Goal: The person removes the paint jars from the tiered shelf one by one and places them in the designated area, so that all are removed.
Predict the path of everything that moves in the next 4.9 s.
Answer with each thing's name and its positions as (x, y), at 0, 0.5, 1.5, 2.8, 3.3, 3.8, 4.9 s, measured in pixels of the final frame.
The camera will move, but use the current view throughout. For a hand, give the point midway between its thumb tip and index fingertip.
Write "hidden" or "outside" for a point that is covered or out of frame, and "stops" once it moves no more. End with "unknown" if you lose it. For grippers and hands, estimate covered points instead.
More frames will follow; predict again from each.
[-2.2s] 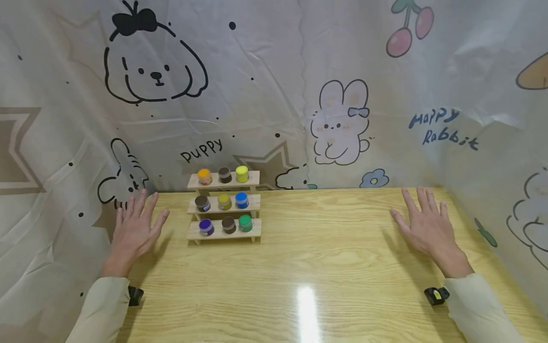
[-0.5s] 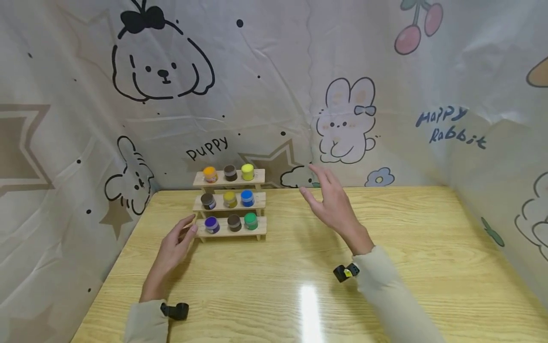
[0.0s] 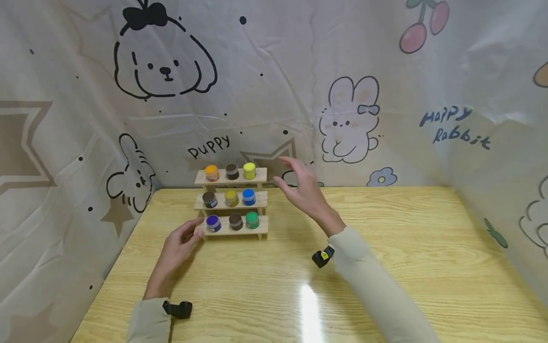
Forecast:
bright yellow paint jar: (249, 171) (249, 171) (252, 169) (282, 180) (289, 187) (294, 194) (293, 198)
right hand: (276, 169) (256, 164) (252, 167) (282, 178) (288, 186) (293, 192) (294, 193)

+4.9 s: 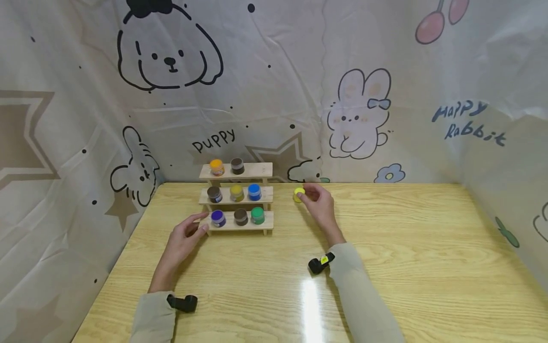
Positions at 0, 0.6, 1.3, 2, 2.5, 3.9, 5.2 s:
dark brown paint jar: (237, 166) (237, 166) (237, 166) (237, 165) (238, 166) (285, 177) (323, 185)
right hand: (300, 189) (291, 181) (257, 166) (236, 162) (238, 164) (282, 177) (321, 184)

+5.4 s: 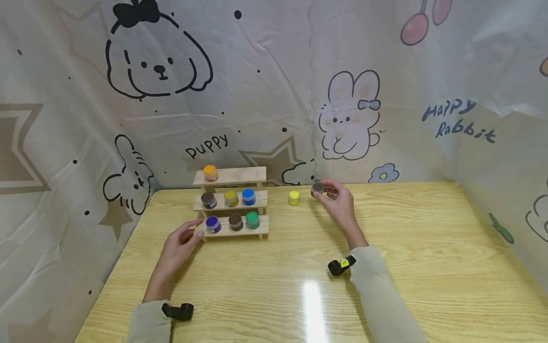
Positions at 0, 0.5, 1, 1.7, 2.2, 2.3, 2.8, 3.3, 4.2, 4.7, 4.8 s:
right hand: (316, 188) (317, 193) (318, 194) (319, 189) (307, 185) (303, 185) (267, 185) (234, 171) (213, 171) stops

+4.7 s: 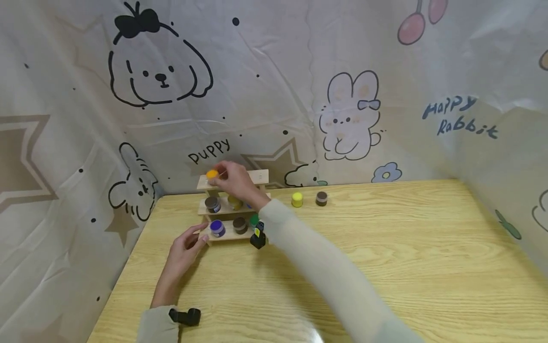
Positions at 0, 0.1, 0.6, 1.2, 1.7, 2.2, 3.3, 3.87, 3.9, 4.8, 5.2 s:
orange paint jar: (212, 176) (213, 176) (214, 176) (240, 172) (262, 174) (294, 180) (345, 182) (346, 193) stops
right hand: (214, 175) (214, 175) (216, 175) (238, 171) (260, 174) (293, 179) (342, 180) (344, 191) (344, 191) (347, 192) (341, 182)

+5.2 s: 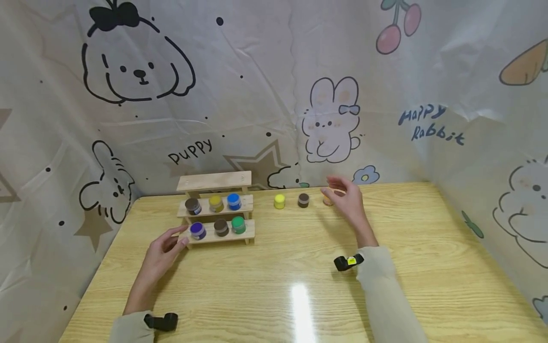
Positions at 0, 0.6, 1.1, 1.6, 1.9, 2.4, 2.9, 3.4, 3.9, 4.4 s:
blue paint jar: (234, 201) (234, 201) (234, 201) (234, 201) (234, 200) (235, 201) (247, 202) (258, 207) (267, 210) (277, 214)
right hand: (323, 184) (288, 190) (255, 198) (237, 200) (234, 198) (234, 199) (246, 200) (256, 205) (266, 208) (276, 212)

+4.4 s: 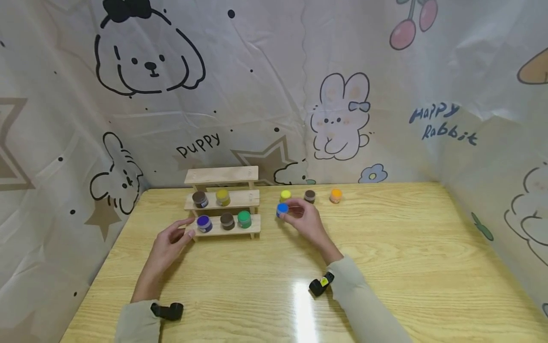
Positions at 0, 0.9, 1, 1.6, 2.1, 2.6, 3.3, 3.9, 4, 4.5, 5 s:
right hand: (282, 209) (286, 211) (286, 211) (289, 203) (282, 199) (259, 205) (229, 197) (223, 194) stops

